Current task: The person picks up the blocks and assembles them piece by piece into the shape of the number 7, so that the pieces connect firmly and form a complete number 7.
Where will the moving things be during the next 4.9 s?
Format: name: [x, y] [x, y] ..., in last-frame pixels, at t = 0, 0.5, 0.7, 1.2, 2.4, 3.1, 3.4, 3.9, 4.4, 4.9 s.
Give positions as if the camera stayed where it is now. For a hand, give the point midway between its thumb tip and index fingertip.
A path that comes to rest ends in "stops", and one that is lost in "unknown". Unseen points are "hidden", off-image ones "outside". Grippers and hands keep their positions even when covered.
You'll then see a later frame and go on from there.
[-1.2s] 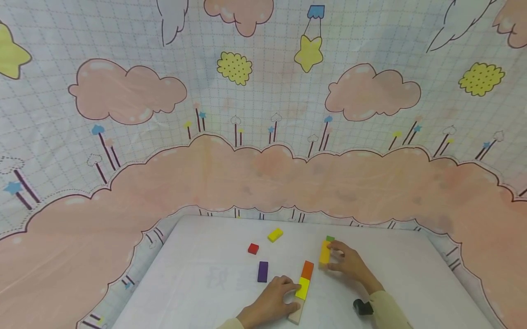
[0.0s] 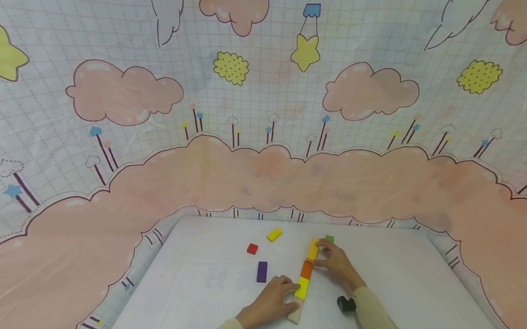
left hand: [295, 297] [295, 297] [295, 298] [295, 298] [296, 297] [295, 297] [295, 288] [301, 277] [298, 272] [299, 264]

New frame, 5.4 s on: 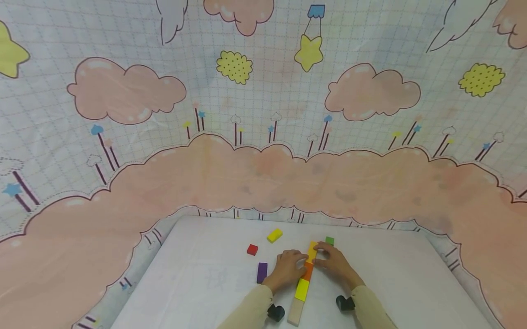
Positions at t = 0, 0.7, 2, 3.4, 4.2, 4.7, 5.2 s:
right hand: [308, 255] [308, 253] [328, 240] [327, 239] [328, 240] [324, 236] [320, 235]

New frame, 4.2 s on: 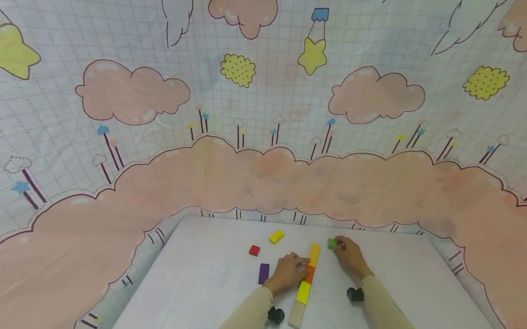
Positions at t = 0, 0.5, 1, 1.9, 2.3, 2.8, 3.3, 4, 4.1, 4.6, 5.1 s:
small green block: [332, 244] [328, 240] [325, 239] [319, 239] stops
right hand: [330, 243] [327, 239] [322, 239] [316, 239] [315, 240] [315, 242] [314, 238] [314, 238] [315, 238] [317, 236] [315, 243]

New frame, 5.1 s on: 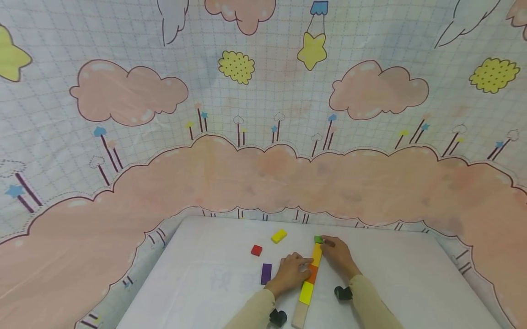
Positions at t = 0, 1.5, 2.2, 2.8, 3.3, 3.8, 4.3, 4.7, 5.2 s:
left hand: [307, 266] [305, 265] [295, 265] [281, 269] [265, 271] [262, 274] [261, 277] [259, 278] [258, 273]

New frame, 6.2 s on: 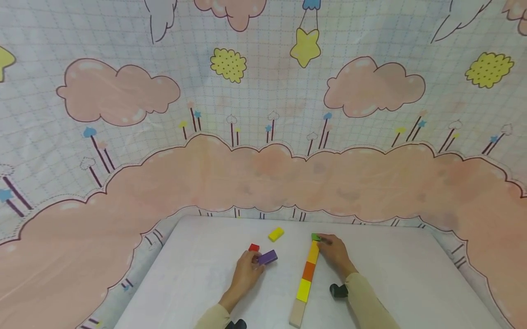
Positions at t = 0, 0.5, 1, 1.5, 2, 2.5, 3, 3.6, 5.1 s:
purple block: [267, 258] [276, 252] [283, 246] [285, 243] [291, 243] [296, 241] [300, 243] [302, 241] [304, 238]
left hand: [257, 262] [267, 255] [273, 248] [275, 245] [280, 244] [286, 242] [290, 242] [292, 240] [291, 236]

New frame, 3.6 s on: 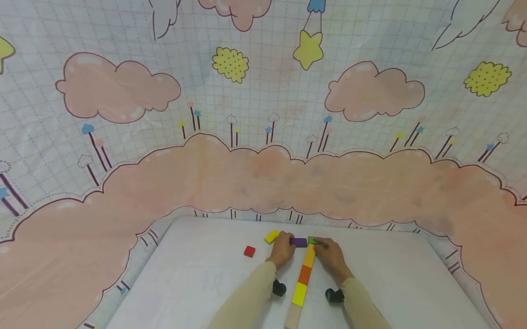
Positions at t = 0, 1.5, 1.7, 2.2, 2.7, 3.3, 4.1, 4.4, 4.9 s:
left hand: [289, 241] [288, 237] [288, 237] [288, 238] [286, 236] [279, 233] [265, 230] [262, 233] [262, 238]

